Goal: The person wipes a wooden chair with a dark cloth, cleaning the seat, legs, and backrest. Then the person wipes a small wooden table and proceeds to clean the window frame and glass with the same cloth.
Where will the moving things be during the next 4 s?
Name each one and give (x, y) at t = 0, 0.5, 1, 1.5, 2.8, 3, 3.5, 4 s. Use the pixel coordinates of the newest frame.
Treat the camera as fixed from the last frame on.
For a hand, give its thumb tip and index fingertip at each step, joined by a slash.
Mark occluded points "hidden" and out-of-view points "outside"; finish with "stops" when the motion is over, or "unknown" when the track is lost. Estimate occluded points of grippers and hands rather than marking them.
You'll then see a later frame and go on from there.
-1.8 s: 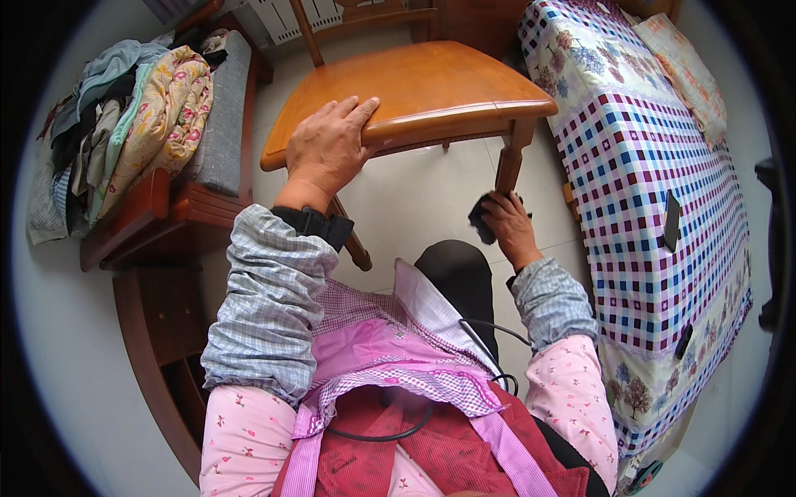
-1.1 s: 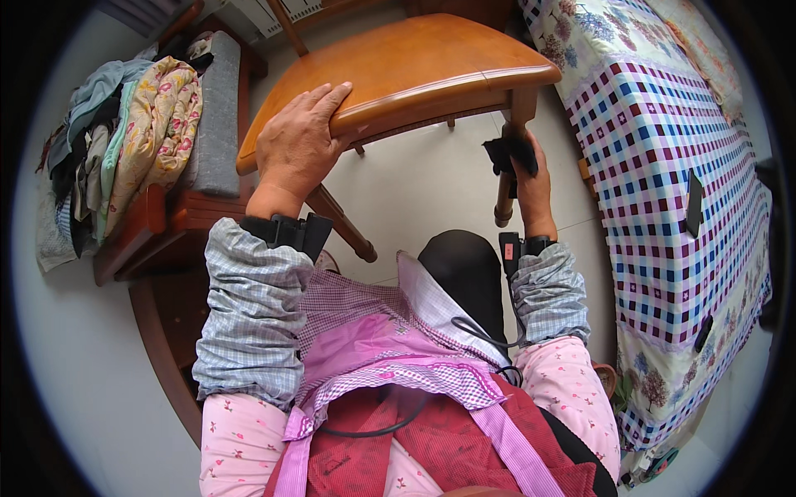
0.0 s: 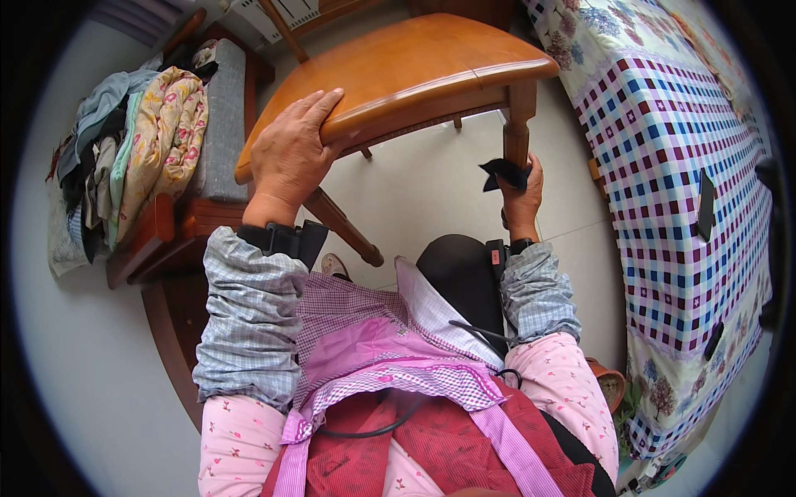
wooden chair: (400, 68) (400, 76) (378, 68) (382, 65) (371, 75) (369, 77) (326, 93) (395, 76)
dark cloth: (506, 174) (504, 217) (516, 200) (394, 138) (366, 158) (422, 157) (379, 99) (352, 107)
left hand: (349, 132)/(336, 91) (348, 144)/(342, 103) (366, 126)/(337, 86) (370, 129)/(337, 87) unknown
right hand: (496, 173)/(530, 154) (498, 213)/(511, 205) (520, 201)/(530, 179) (362, 165)/(342, 141) (330, 196)/(311, 174) (422, 163)/(404, 145) (374, 117)/(387, 50) (517, 41)/(530, 41)

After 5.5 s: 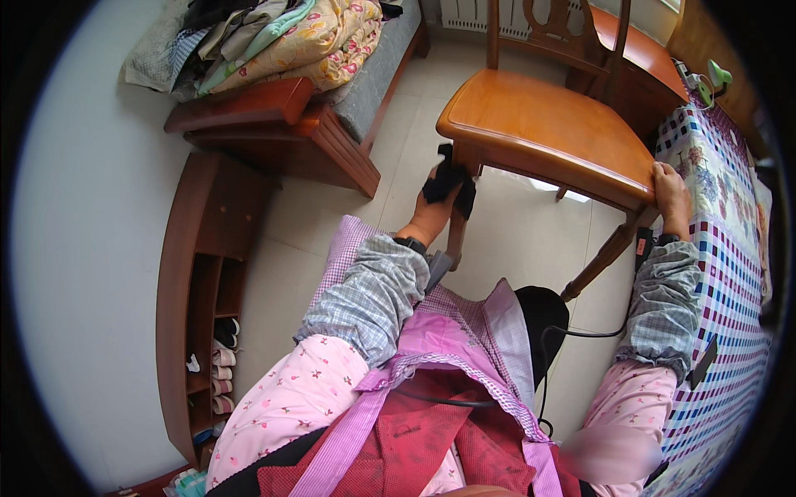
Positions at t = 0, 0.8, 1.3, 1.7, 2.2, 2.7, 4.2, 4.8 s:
wooden chair: (547, 127) (551, 133) (549, 132) (549, 129) (548, 128) (548, 130) (546, 140) (535, 143)
dark cloth: (448, 181) (424, 199) (440, 226) (446, 191) (461, 236) (471, 233) (441, 224) (436, 217)
left hand: (459, 179)/(450, 164) (414, 176)/(426, 182) (438, 200)/(451, 206) (444, 179)/(450, 176) (465, 230)/(477, 214) (464, 227)/(468, 216) (429, 207)/(450, 218) (432, 186)/(442, 200)

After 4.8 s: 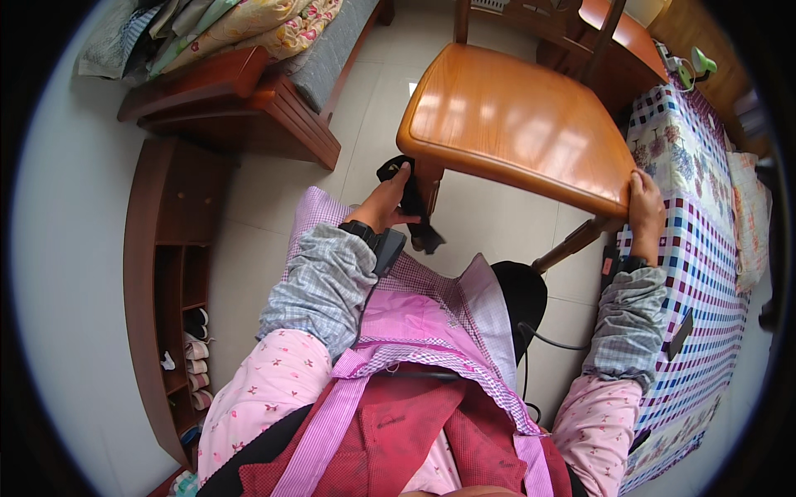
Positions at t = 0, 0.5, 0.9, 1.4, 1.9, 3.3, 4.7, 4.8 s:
wooden chair: (516, 124) (528, 127) (530, 141) (525, 149) (510, 159) (542, 105) (524, 120) (523, 120)
dark cloth: (408, 196) (404, 106) (407, 118) (405, 136) (390, 72) outside (345, 31) (344, 45)
left hand: (405, 166)/(414, 177) (434, 110)/(432, 118) (434, 126)/(427, 130) (429, 138)/(417, 144) (415, 66)/(403, 74) outside (341, 13)/(352, 26) (336, 17)/(353, 30)
right hand: (635, 172)/(636, 169) (623, 201)/(631, 200) (610, 224)/(622, 226) (606, 229)/(608, 239) (597, 256)/(603, 259) (619, 179)/(618, 179) (573, 192)/(585, 178) (573, 191)/(585, 178)

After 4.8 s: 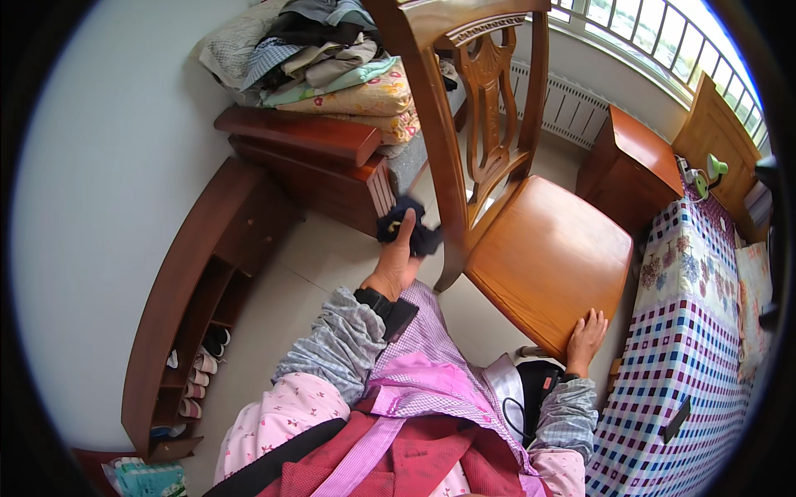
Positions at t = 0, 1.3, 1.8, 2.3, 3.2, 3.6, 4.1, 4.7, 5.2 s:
dark cloth: (408, 227) (436, 210) (451, 84) (463, 225) (463, 269) (399, 176) (429, 251) (435, 225) (432, 245)
left hand: (403, 205)/(415, 209) (459, 213)/(442, 197) (476, 140)/(492, 104) (468, 250)/(475, 232) (464, 286)/(472, 273) (372, 171)/(400, 159) (425, 240)/(435, 243) (401, 171)/(426, 171) (420, 217)/(428, 214)

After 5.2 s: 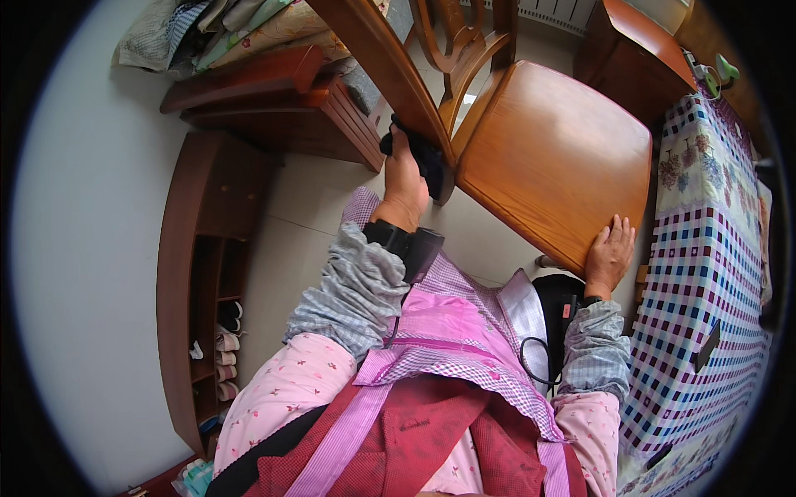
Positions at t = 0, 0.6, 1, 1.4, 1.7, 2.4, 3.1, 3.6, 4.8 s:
wooden chair: (557, 159) (563, 166) (563, 166) (563, 166) (566, 168) (575, 192) (586, 173) (582, 120) (565, 104)
dark cloth: (417, 155) (481, 209) (556, 244) (628, 282) (614, 272) (641, 287) (646, 261) (612, 226) (464, 232)
left hand: (394, 126)/(406, 122) (485, 191)/(494, 194) (499, 204)/(501, 192) (385, 70)/(397, 60) (388, 72)/(416, 76) (447, 214)/(455, 189) (464, 56)/(462, 47) outside outside
right hand: (607, 230)/(618, 216) (571, 224)/(588, 199) (563, 247)/(578, 221) (629, 279)/(637, 274) (599, 268)/(618, 262) (629, 279)/(642, 278) (641, 249)/(654, 249) (626, 217)/(618, 211) (469, 242)/(461, 232)

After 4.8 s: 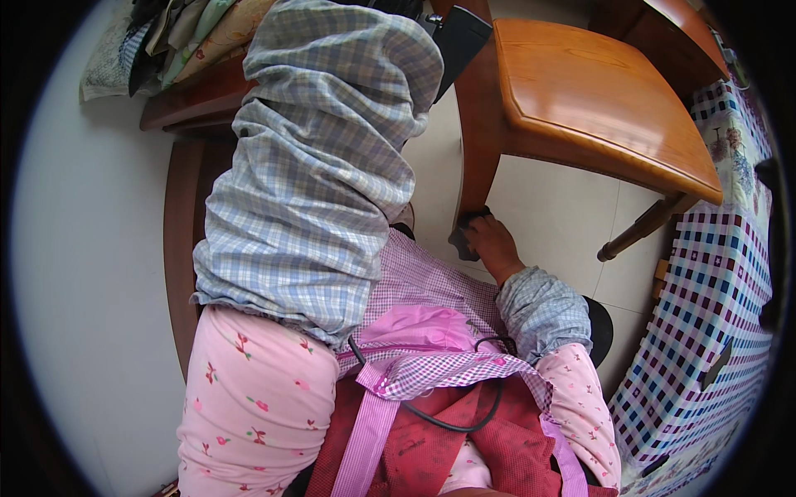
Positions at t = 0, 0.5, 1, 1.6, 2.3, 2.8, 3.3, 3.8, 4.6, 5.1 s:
wooden chair: (591, 102) (615, 109) (633, 117) (629, 114) (640, 131) (627, 110) (626, 104) (640, 113) (645, 119) (627, 146)
dark cloth: (469, 232) (502, 169) (668, 219) (506, 166) (617, 201) (699, 170) (531, 120) (535, 131) (670, 175) (685, 184)
right hand: (474, 243)/(466, 233) (518, 186)/(514, 166) (675, 229)/(695, 214) (523, 176)/(529, 150) (614, 217)/(627, 195) (702, 195)/(717, 167) (534, 159)/(527, 142) (551, 169)/(541, 133) (671, 201)/(685, 184) (683, 202)/(695, 198)

